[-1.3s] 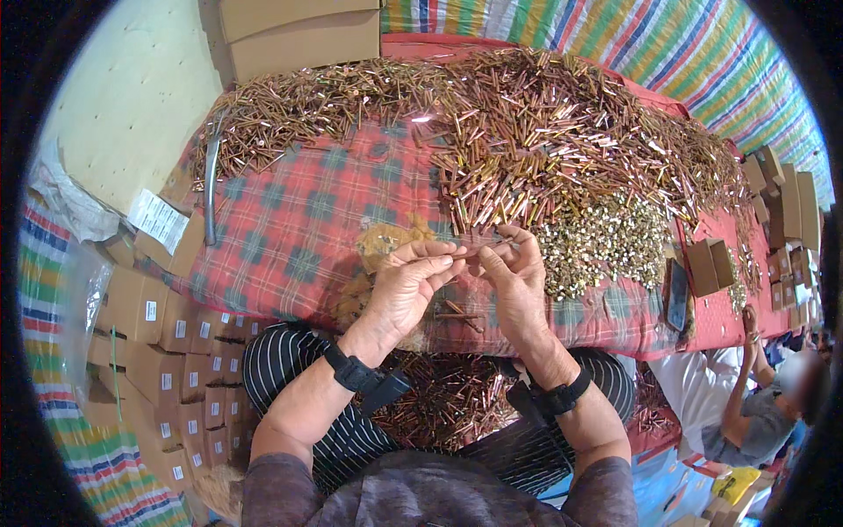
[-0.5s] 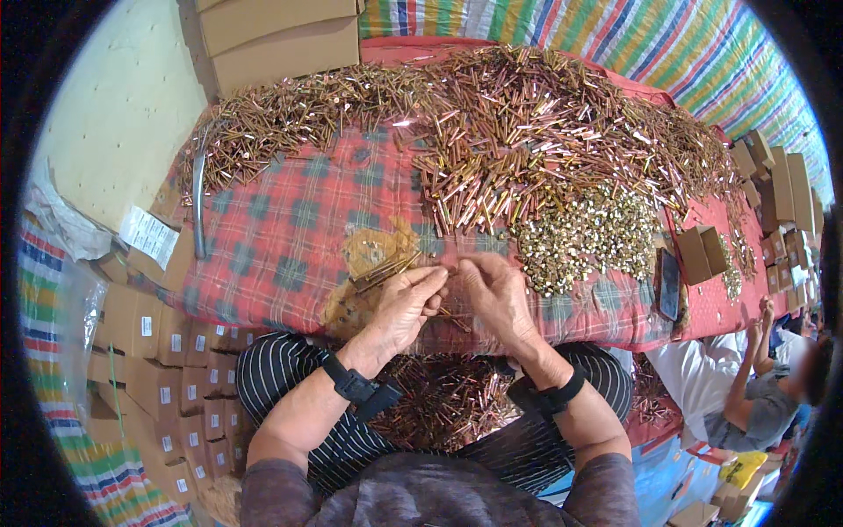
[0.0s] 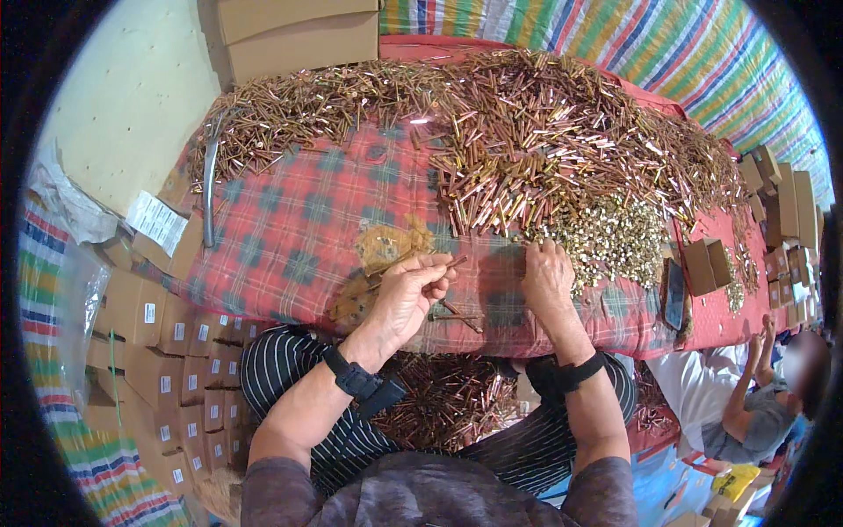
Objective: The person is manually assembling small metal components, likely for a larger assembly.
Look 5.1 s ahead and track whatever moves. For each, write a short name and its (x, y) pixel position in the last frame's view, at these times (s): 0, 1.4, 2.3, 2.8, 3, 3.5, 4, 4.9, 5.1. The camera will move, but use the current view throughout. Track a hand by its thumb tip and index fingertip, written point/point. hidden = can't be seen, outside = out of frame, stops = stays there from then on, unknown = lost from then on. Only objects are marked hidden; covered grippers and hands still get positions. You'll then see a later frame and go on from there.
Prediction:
brass-colored bolt: (460, 261) hidden (463, 268) (460, 273) (462, 275) (458, 278) (455, 280) hidden hidden
small brass cone nut: hidden hidden (471, 267) (464, 271) (466, 274) (466, 274) (460, 278) stops
left hand: (441, 267)/(448, 261) (452, 260)/(472, 255) (455, 268)/(460, 263) (456, 272)/(458, 270) (453, 275)/(455, 273) (448, 274)/(444, 275) (446, 276)/(445, 277) (447, 281)/(447, 280) (449, 282)/(448, 281)
right hand: (535, 264)/(534, 257) (457, 281)/(462, 277) (477, 266)/(474, 259) (468, 277)/(469, 272) (470, 279)/(470, 272) (469, 283)/(466, 268) (465, 285)/(468, 274) (460, 281)/(468, 281) (462, 277)/(467, 282)

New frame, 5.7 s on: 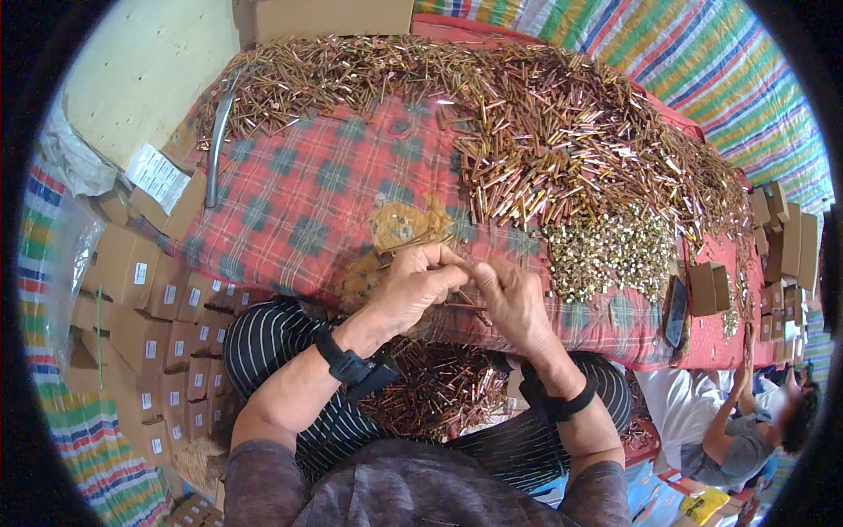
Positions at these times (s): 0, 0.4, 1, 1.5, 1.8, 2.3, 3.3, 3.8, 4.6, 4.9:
brass-colored bolt: hidden hidden (438, 233) (461, 257) (459, 271) (484, 267) hidden hidden hidden hidden
copper-colored metal sleeve: hidden hidden (470, 248) (480, 259) (471, 273) (475, 268) (469, 279) hidden hidden hidden
left hand: (467, 282)/(468, 281) (415, 249)/(415, 240) (434, 242)/(442, 234) (451, 256)/(462, 250) (456, 271)/(465, 264) (477, 271)/(485, 266) (464, 273)/(461, 275) (462, 278)/(459, 278) (463, 291)/(466, 285) (430, 256)/(427, 247)
right hand: (481, 262)/(482, 280) (520, 224)/(531, 214) (485, 262)/(481, 246) (489, 273)/(485, 251) (490, 287)/(486, 270) (543, 297)/(545, 288) (477, 273)/(485, 284) (478, 273)/(474, 287) (474, 277)/(476, 283) (523, 234)/(531, 237)

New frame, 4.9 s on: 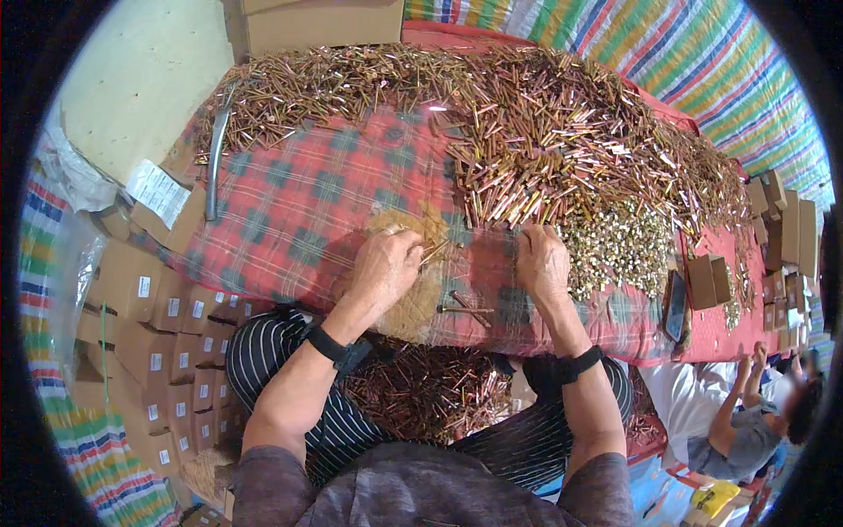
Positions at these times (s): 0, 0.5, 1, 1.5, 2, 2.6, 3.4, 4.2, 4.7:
brass-colored bolt: hidden (429, 261) (434, 245) (427, 231) (441, 240) (428, 250) (462, 261) (467, 270) (465, 272)
copper-colored metal sleeve: hidden hidden hidden (504, 246) (478, 258) (476, 261) (451, 264) (460, 274) hidden
left hand: (428, 261)/(425, 253) (421, 266)/(415, 261) (432, 249)/(431, 250) (439, 240)/(441, 241) (452, 241)/(449, 237) (447, 250)/(446, 244) (452, 266)/(457, 263) (462, 267)/(462, 267) (459, 274)/(459, 274)
right hand: (519, 236)/(527, 239) (512, 218)/(528, 211) (510, 228)/(525, 212) (519, 259)/(520, 252) (506, 275)/(498, 258) (500, 277)/(494, 261) (533, 251)/(533, 244) (477, 270)/(475, 264) (475, 282)/(480, 276)

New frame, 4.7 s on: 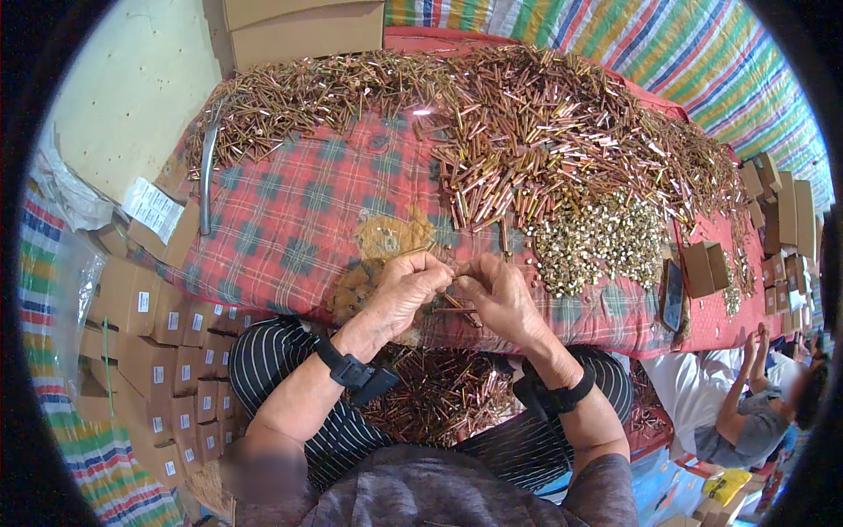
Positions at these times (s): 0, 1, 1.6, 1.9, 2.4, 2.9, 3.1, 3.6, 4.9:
brass-colored bolt: hidden hidden hidden hidden (427, 263) (447, 252) (463, 248) (473, 255) (468, 265)
left hand: (447, 274)/(446, 275) (438, 274)/(435, 278) (445, 277)/(442, 281) (448, 292)/(448, 291) (425, 270)/(417, 262) (438, 256)/(446, 249) (458, 256)/(464, 250) (465, 267)/(470, 255) (460, 265)/(462, 264)
right hand: (462, 282)/(468, 275) (457, 281)/(458, 274) (457, 278)/(466, 280) (458, 275)/(466, 288) (506, 246)/(513, 221) (492, 244)/(497, 224) (494, 243)/(499, 225) (496, 250)/(500, 236) (478, 269)/(477, 265)

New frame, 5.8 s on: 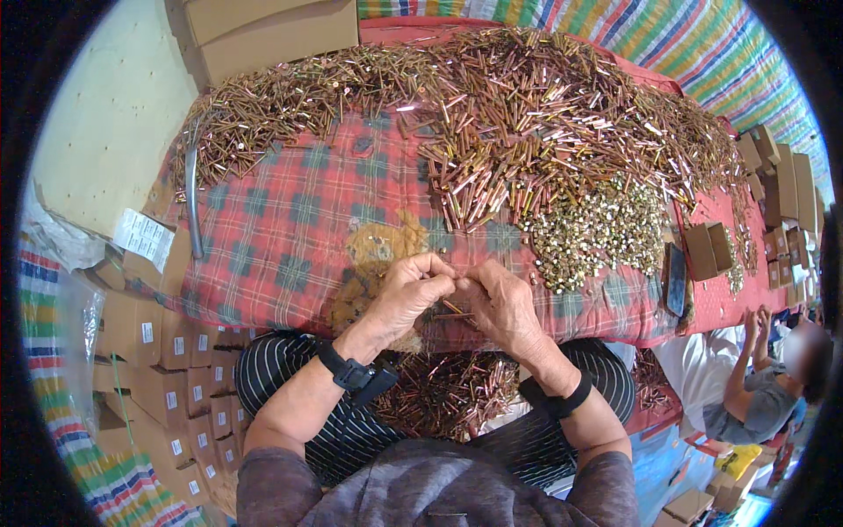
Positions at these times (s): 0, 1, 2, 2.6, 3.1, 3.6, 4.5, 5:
brass-colored bolt: hidden (423, 247) (456, 260) (449, 259) (454, 269) hidden hidden hidden
copper-colored metal sleeve: hidden (491, 230) (464, 260) (440, 262) hidden hidden hidden hidden
copper-colored metal sleeve: hidden hidden hidden hidden hidden hidden (488, 214) (459, 252)
left hand: (456, 283)/(455, 282) (417, 260)/(422, 251) (452, 262)/(457, 257) (441, 261)/(445, 259) (449, 270)/(448, 268) (454, 280)/(452, 276) (416, 287)/(409, 275) (419, 245)/(414, 241)
right hand: (465, 280)/(469, 282) (489, 240)/(492, 225) (474, 259)/(469, 257) (479, 269)/(483, 261) (462, 272)/(462, 270) (462, 269)/(471, 277) (488, 221)/(495, 208) (473, 240)/(470, 234)

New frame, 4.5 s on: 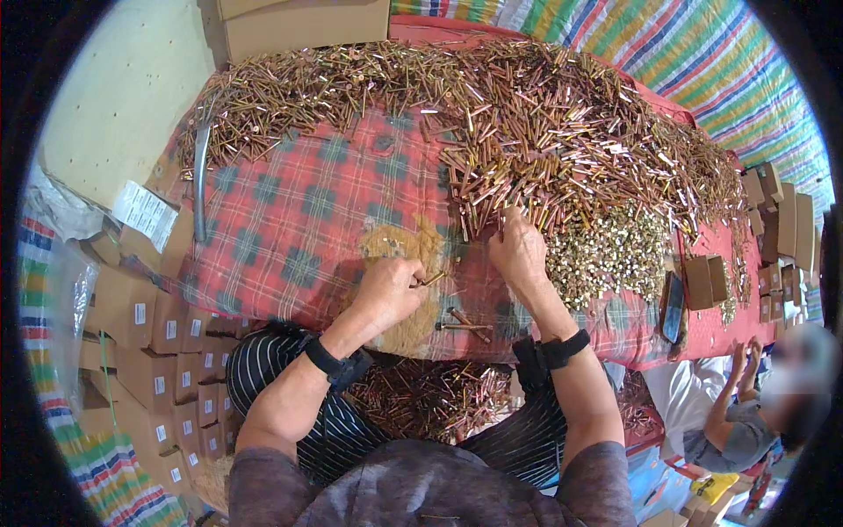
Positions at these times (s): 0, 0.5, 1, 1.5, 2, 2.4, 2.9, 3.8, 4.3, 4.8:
brass-colored bolt: (431, 279) (442, 267) (456, 258) (455, 258) (445, 254) (459, 261) (460, 270) hidden hidden hidden
copper-colored metal sleeve: (502, 227) (474, 264) (483, 259) (444, 262) (436, 258) (451, 264) hidden hidden (473, 368) hidden
left hand: (424, 293)/(418, 280) (434, 252)/(429, 247) (434, 251)/(423, 246) (437, 255)/(443, 260) (434, 256)/(436, 254) (446, 261)/(446, 261) (453, 270)/(451, 271) (460, 275)/(459, 273) (459, 304)/(454, 292) (435, 278)/(426, 272)
right hand: (501, 234)/(509, 222) (489, 253)/(485, 245) (499, 257)/(498, 253) (489, 250)/(493, 250) (471, 260)/(471, 257) (479, 266)/(476, 255) (473, 272)/(475, 270) (475, 270)/(478, 276) (512, 238)/(522, 243) (535, 237)/(536, 230)

